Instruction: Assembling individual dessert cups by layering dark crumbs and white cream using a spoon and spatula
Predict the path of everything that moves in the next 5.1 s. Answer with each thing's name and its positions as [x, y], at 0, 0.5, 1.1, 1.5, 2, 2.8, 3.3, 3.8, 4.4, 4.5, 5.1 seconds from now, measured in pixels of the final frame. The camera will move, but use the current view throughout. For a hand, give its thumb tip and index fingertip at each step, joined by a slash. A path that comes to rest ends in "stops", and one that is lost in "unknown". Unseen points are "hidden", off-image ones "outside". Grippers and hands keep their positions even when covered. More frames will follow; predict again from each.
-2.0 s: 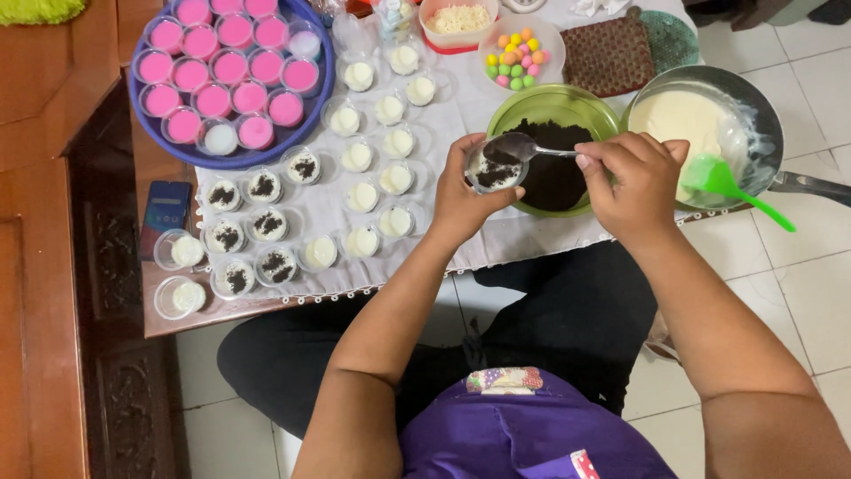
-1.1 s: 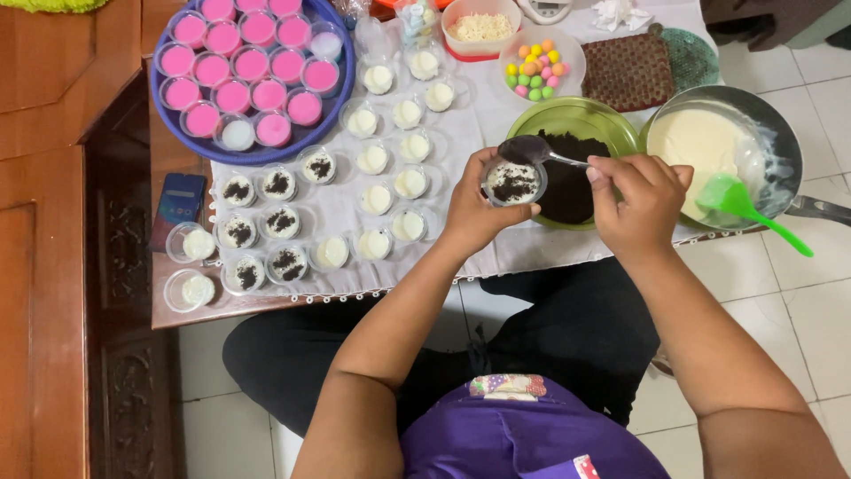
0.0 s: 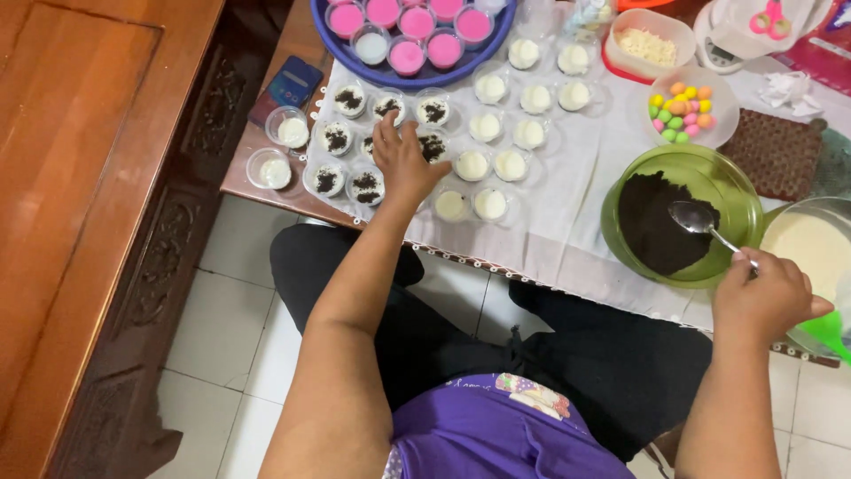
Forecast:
metal spoon: [715, 234] [708, 231] [734, 216] [689, 239] [734, 248] outside [848, 251] outside outside outside outside
clear plastic dessert cup: [414, 202] [414, 202] [404, 187] [479, 187] [607, 202] [683, 216] [689, 225] [689, 225] [678, 227] stops
left hand: [447, 165]/[416, 127] [430, 169]/[400, 130] [406, 208]/[391, 168] [489, 215]/[472, 153] [606, 238]/[606, 170] [684, 254]/[692, 189] [682, 266]/[706, 194] [682, 255]/[694, 196] [678, 255]/[675, 197] [688, 264]/[667, 198] [662, 259]/[673, 180]
right hand: [748, 258]/[744, 258] [742, 258]/[741, 256] [754, 231]/[749, 231] [679, 243]/[678, 241] [718, 260]/[714, 257] [767, 248]/[766, 256] [757, 263]/[763, 261] [753, 267]/[758, 265] [740, 274]/[745, 271] stops

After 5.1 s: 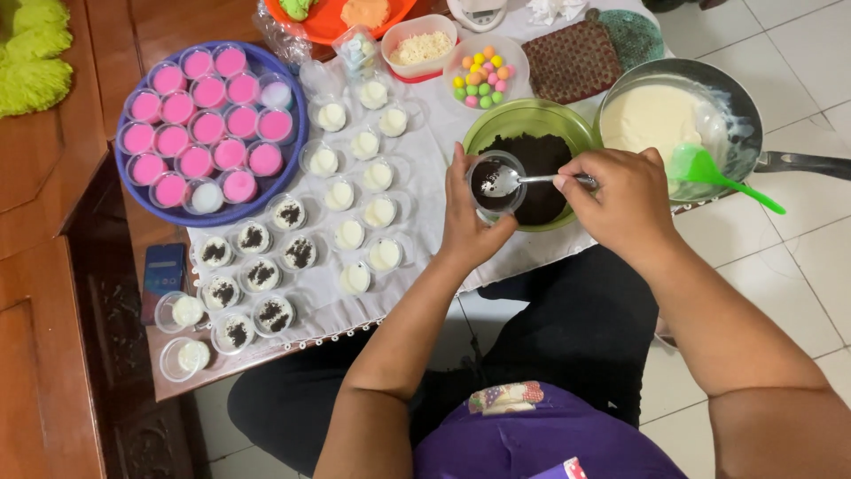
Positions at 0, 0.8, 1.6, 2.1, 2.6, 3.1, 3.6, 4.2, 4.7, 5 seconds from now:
metal spoon: [532, 180] [533, 187] [564, 170] [586, 173] [627, 153] [627, 153] [627, 153] hidden hidden hidden
green plastic spatula: [725, 180] [725, 180] [725, 180] [725, 180] [715, 161] [709, 167] [735, 152] [794, 126] [789, 109] [774, 109]
clear plastic dessert cup: [496, 182] [491, 187] [450, 173] [491, 163] [501, 172] [507, 178] [577, 148] [640, 133] [653, 126] [648, 127]
left hand: [510, 207]/[462, 149] [524, 202]/[466, 175] [458, 189]/[448, 128] [513, 191]/[475, 113] [525, 203]/[506, 140] [528, 210]/[511, 147] [590, 176]/[577, 130] [634, 165]/[646, 100] [650, 160]/[657, 93] [648, 160]/[655, 91]
right hand: [564, 184]/[566, 180] [559, 188]/[561, 184] [587, 160]/[586, 167] [570, 181]/[573, 171] [723, 173]/[717, 174] [716, 166]/[712, 169] [737, 174]/[738, 173] [798, 162]/[801, 155] [769, 151]/[788, 140] [763, 150]/[787, 138]

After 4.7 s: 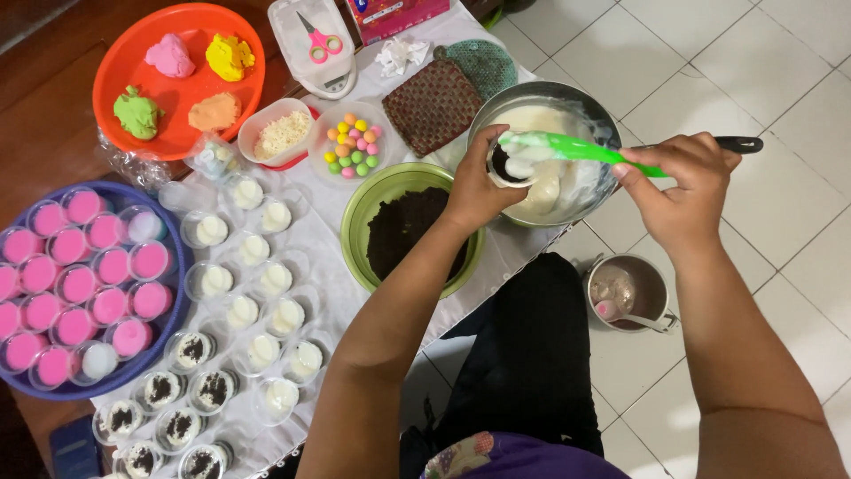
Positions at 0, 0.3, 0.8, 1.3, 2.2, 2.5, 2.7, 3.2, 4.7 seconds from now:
green plastic spatula: [592, 152] [579, 156] [574, 155] [577, 156] [565, 167] [561, 166] [563, 164] [619, 138] [557, 169]
clear plastic dessert cup: [512, 161] [507, 163] [500, 165] [499, 168] [493, 169] [492, 167] [491, 166] [469, 176] [367, 280]
left hand: [521, 191]/[504, 130] [519, 192]/[501, 130] [520, 188]/[499, 137] [518, 195]/[490, 134] [512, 196]/[489, 139] [511, 195]/[488, 138] [511, 192]/[487, 138] [490, 197]/[454, 154] [387, 299]/[346, 262]
right hand: [611, 167]/[621, 156] [604, 170]/[618, 156] [600, 172]/[615, 162] [602, 177]/[617, 166] [589, 179]/[601, 174] [587, 181]/[598, 175] [589, 182]/[602, 176] [641, 167]/[647, 157] [453, 174]/[459, 177]

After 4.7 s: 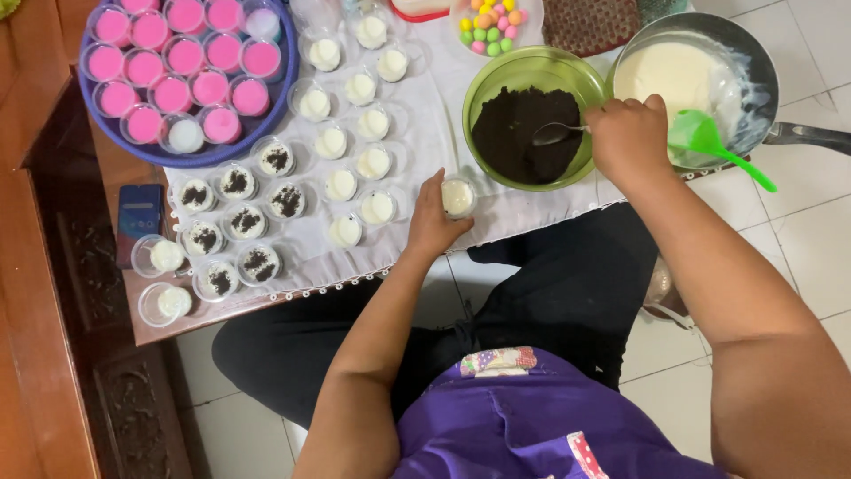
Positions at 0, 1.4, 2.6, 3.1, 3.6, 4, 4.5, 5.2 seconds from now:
metal spoon: [572, 129] [542, 145] [563, 151] [541, 151] [535, 133] [533, 137] [572, 138] [569, 137]
clear plastic dessert cup: [456, 197] [488, 162] [393, 207] [321, 229] [471, 169] [466, 172] [309, 239] [279, 255]
left hand: [469, 223]/[442, 171] [508, 190]/[480, 131] [422, 225]/[386, 178] [358, 239]/[313, 202] [490, 195]/[467, 136] [489, 197]/[463, 138] [351, 245]/[298, 211] [325, 266]/[275, 220]
right hand: [594, 120]/[596, 127] [574, 141]/[577, 142] [585, 153]/[588, 154] [566, 149]/[568, 153] [564, 141]/[564, 136] [564, 145]/[566, 143] [601, 143]/[599, 145] [596, 145]/[599, 141]

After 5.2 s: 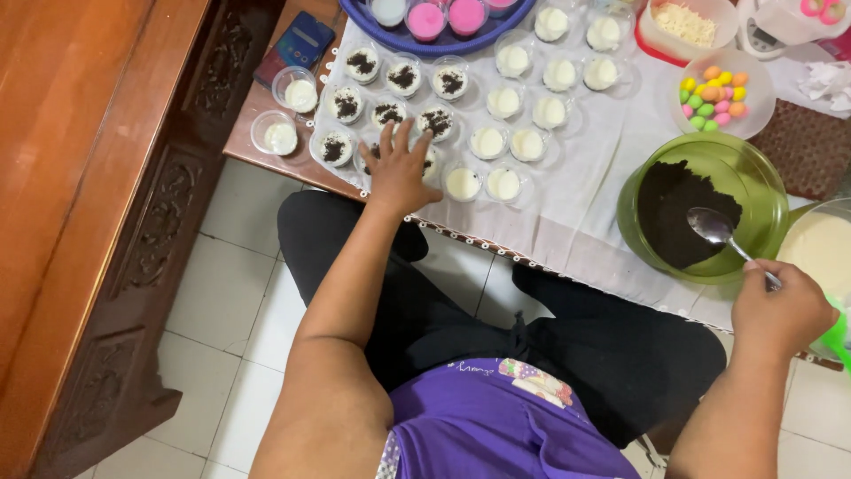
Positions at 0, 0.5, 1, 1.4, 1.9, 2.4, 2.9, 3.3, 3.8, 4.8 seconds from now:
metal spoon: [735, 246] [719, 244] [729, 243] [683, 239] [720, 253] [792, 250] [810, 237] [769, 255] [752, 248] [757, 253]
clear plastic dessert cup: [461, 184] [461, 184] [480, 177] [543, 182] [631, 202] [685, 215] [702, 217] [718, 228] [708, 221] [707, 228]
left hand: [436, 199]/[428, 132] [474, 215]/[474, 167] [482, 205]/[473, 151] [547, 215]/[542, 144] [634, 243]/[644, 170] [676, 248]/[705, 186] [695, 249]/[722, 190] [702, 267]/[745, 192] [718, 262]/[709, 191] [697, 260]/[712, 177]
right hand: [757, 270]/[762, 269] [739, 265]/[743, 268] [751, 267]/[752, 259] [699, 251]/[696, 247] [739, 277]/[733, 270] [825, 278]/[819, 276] [847, 264]/[842, 269] [806, 279]/[803, 281] [785, 281]/[785, 280] [785, 285]/[785, 284]

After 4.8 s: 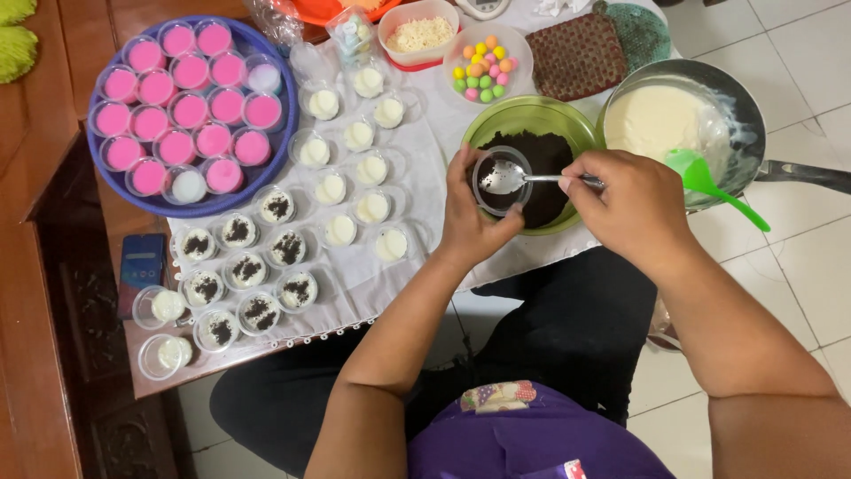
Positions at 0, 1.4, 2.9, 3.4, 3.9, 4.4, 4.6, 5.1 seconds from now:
metal spoon: [537, 178] [568, 169] hidden hidden hidden hidden hidden hidden
green plastic spatula: [714, 190] [688, 166] [704, 169] [770, 144] [748, 134] [741, 131] [733, 132] [726, 133]
clear plastic dessert cup: [501, 180] [475, 193] [570, 144] [648, 130] [658, 131] [650, 132] stops
left hand: [517, 205]/[466, 148] [501, 217]/[472, 155] [590, 179]/[565, 109] [653, 166]/[653, 101] [664, 167]/[666, 97] [662, 163]/[656, 102] stops
right hand: [572, 187]/[573, 185] [685, 170]/[705, 161] [721, 182]/[718, 178] [790, 165]/[793, 158] [770, 148]/[782, 142] [773, 149]/[781, 146] [765, 153]/[775, 146] [756, 156]/[768, 150]

